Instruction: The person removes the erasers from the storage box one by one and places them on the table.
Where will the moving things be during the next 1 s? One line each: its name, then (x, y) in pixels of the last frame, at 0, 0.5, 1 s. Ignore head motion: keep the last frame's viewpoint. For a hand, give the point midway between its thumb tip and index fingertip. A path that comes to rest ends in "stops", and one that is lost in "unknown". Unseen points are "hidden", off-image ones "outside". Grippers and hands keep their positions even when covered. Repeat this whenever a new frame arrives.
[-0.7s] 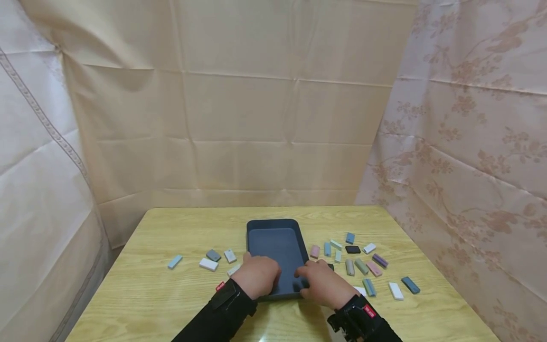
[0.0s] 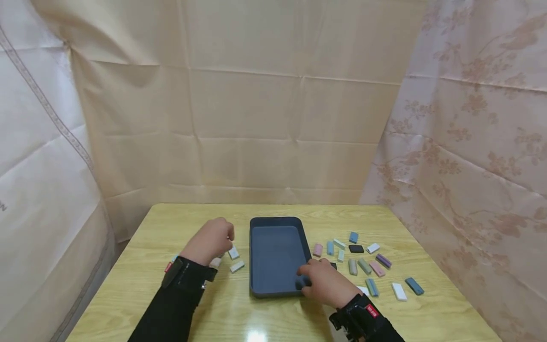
left hand: (231, 243) (181, 242) unknown

